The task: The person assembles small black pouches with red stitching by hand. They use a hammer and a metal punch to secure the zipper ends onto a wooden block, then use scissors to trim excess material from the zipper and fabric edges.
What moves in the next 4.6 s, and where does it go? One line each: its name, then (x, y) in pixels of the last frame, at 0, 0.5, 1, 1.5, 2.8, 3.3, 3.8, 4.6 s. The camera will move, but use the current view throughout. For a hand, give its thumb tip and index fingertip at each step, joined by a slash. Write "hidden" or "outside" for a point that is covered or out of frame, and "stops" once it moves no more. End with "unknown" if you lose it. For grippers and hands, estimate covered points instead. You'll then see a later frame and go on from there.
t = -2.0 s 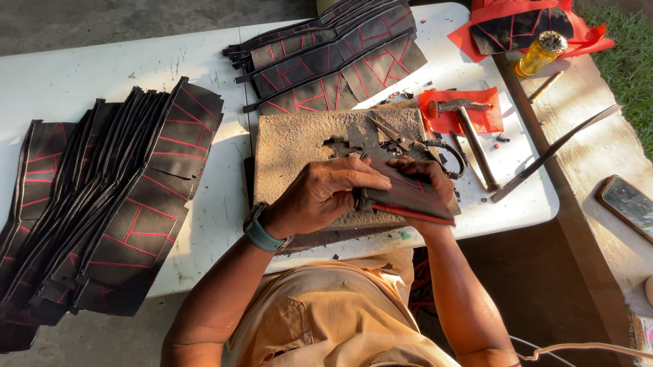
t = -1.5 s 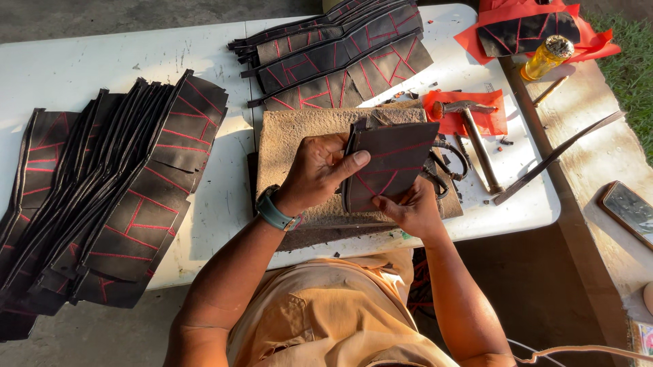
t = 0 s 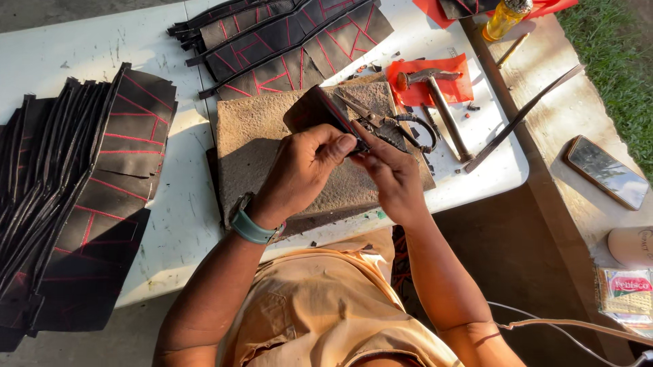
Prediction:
black pouch panel with red stitching: (321, 114) (327, 118) (334, 108) (319, 134) (310, 111) (314, 113) (318, 105) (311, 120)
left hand: (354, 142)/(345, 152) (358, 155)/(352, 160) (375, 142)/(355, 125) (341, 104)/(317, 93) (300, 131)/(285, 97) (302, 136)/(288, 97) (296, 115)/(290, 113) (297, 112)/(293, 83)
right hand: (364, 158)/(355, 124) (373, 149)/(362, 133) (383, 140)/(375, 128) (364, 129)/(351, 114) (331, 161)/(329, 124) (329, 162)/(328, 123) (327, 166)/(331, 125) (327, 166)/(332, 135)

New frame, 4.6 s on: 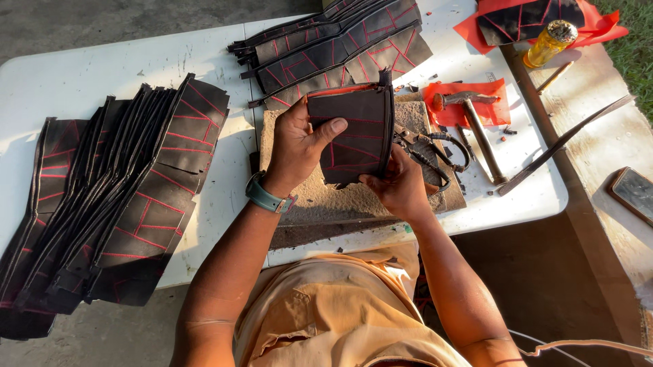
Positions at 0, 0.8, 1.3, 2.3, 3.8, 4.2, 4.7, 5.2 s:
black pouch panel with red stitching: (352, 133) (351, 159) (353, 181) (330, 185) (307, 171) (327, 174) (334, 188) (320, 174)
large scissors with wrapped handles: (423, 148) (423, 148) (423, 148) (423, 148) (414, 140) (481, 115) (421, 150) (389, 177)
left hand: (343, 124)/(341, 98) (347, 145)/(339, 135) (343, 164)/(336, 153) (336, 160)/(327, 152) (308, 157)/(302, 148) (319, 164)/(316, 156) (319, 185)/(322, 174) (314, 169)/(317, 157)
right hand: (362, 177)/(369, 149) (385, 172)/(393, 128) (394, 161)/(400, 157) (369, 165)/(377, 157) (425, 172)/(435, 147) (420, 165)/(440, 142) (388, 148)/(412, 140) (386, 187)/(411, 158)

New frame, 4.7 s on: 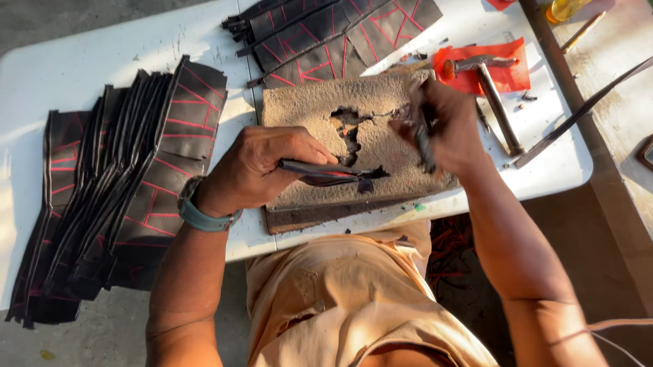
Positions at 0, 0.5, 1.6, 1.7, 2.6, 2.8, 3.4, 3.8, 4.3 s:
black pouch panel with red stitching: (332, 173) (316, 159) (323, 169) (323, 169) (326, 169) (322, 152) (341, 126) (340, 168) (335, 168)
large scissors with wrapped handles: (423, 127) (389, 158) (381, 153) (381, 154) (399, 137) (487, 77) (513, 88) stops
left hand: (316, 170)/(317, 159) (310, 153)/(311, 140) (326, 154)/(319, 138) (324, 155)/(313, 139) (330, 155)/(324, 140) (321, 131)/(314, 114) (324, 101)/(311, 87) (295, 130)/(322, 113) (282, 105)/(313, 108)
right hand: (391, 126)/(416, 117) (389, 168)/(415, 137) (403, 164)/(418, 142) (404, 166)/(419, 146) (425, 133)/(439, 131) (493, 105)/(505, 94) (402, 155)/(400, 128) (378, 174)/(370, 157) (369, 164)/(364, 141)

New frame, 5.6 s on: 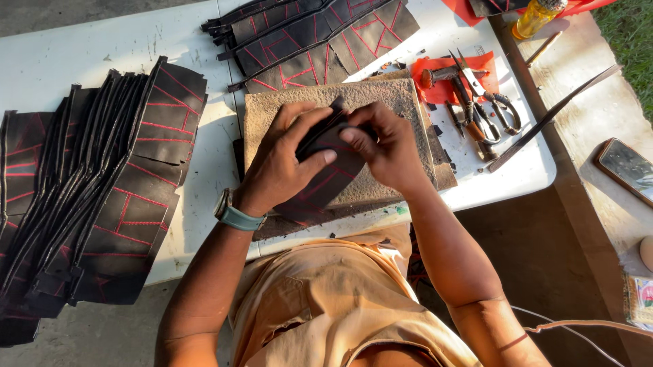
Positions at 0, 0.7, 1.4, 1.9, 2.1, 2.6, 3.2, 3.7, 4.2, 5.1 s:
black pouch panel with red stitching: (324, 168) (345, 153) (284, 118) (278, 101) (308, 135) (341, 104) (346, 112) (344, 112) (360, 94) (375, 96)
large scissors with wrapped handles: (484, 98) (484, 98) (490, 98) (488, 93) (523, 90) (396, 187) (389, 194) (388, 184) (390, 199) (389, 193)
left hand: (332, 158)/(324, 113) (296, 179)/(257, 177) (270, 149)/(278, 111) (295, 157)/(301, 134) (305, 144)/(313, 111) (341, 144)/(349, 116) (346, 141)/(353, 109) (346, 141)/(351, 115) (320, 136)/(310, 97) (333, 150)/(347, 110)
right hand: (346, 131)/(353, 125) (420, 72)/(416, 73) (485, 127)/(507, 108) (495, 130)/(505, 113) (492, 120)/(513, 119) (377, 211)/(370, 189) (363, 208)/(363, 165) (363, 205)/(360, 184) (389, 232)/(376, 210) (387, 227)/(383, 211)

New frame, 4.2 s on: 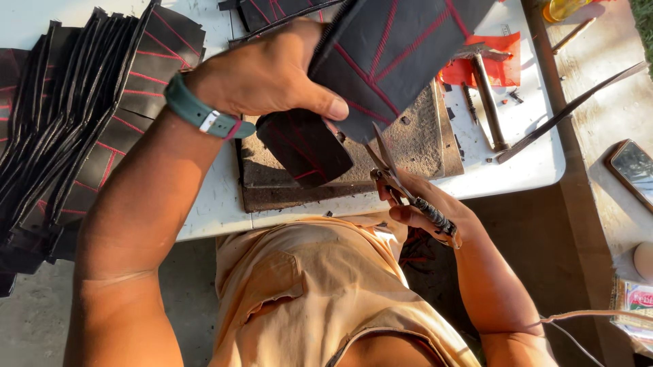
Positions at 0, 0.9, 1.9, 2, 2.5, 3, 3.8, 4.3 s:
black pouch panel with red stitching: (383, 66) (401, 70) (425, 83) (423, 82) (355, 68) (354, 74) (349, 82) (318, 65)
large scissors with wrapped handles: (398, 183) (397, 177) (399, 180) (399, 179) (399, 177) (395, 175) (392, 169) (411, 152)
left hand: (335, 110)/(326, 65) (349, 126)/(367, 83) (356, 133)/(378, 80) (357, 130)/(381, 77) (350, 113)/(353, 79) (360, 111)/(358, 70) (355, 122)/(360, 93) (347, 110)/(342, 73)
right hand: (395, 218)/(383, 194) (395, 213)/(390, 196) (396, 211)/(397, 194) (396, 211)/(395, 194) (377, 194)/(379, 146) (370, 194)/(376, 137) (366, 192)/(366, 158) (355, 185)/(357, 151)

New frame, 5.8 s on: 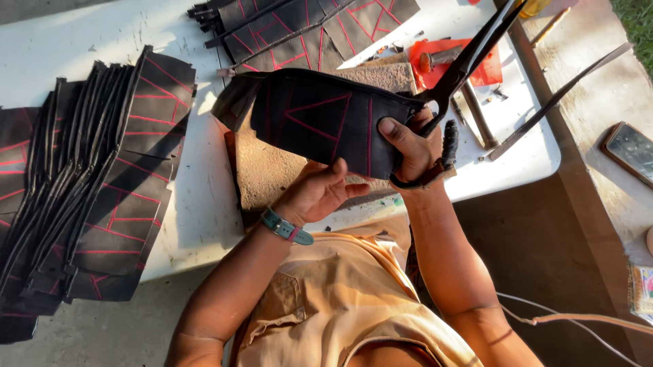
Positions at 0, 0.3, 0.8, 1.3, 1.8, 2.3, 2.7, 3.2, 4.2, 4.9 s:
black pouch panel with red stitching: (326, 120) (281, 92) (296, 68) (289, 123) (298, 93) (318, 81) (316, 83) (315, 83) (269, 85) (269, 90)
large scissors with wrapped handles: (444, 92) (417, 145) (390, 176) (389, 186) (379, 185) (376, 183) (372, 183) (372, 183) (368, 169) (365, 166)
left hand: (347, 165)/(350, 154) (316, 129)/(316, 96) (306, 158)/(318, 137) (312, 136)/(326, 126) (321, 143)/(326, 112) (329, 136)/(334, 108) (331, 137)/(335, 111) (330, 138)/(332, 113) (331, 123)/(331, 143) (330, 124)/(330, 144)
right hand: (382, 126)/(381, 106) (394, 173)/(390, 171) (382, 215)/(375, 206) (385, 217)/(375, 213) (373, 221)/(368, 203) (372, 217)/(359, 180) (368, 217)/(361, 191) (368, 214)/(381, 204) (346, 192)/(344, 178) (346, 193)/(354, 190)

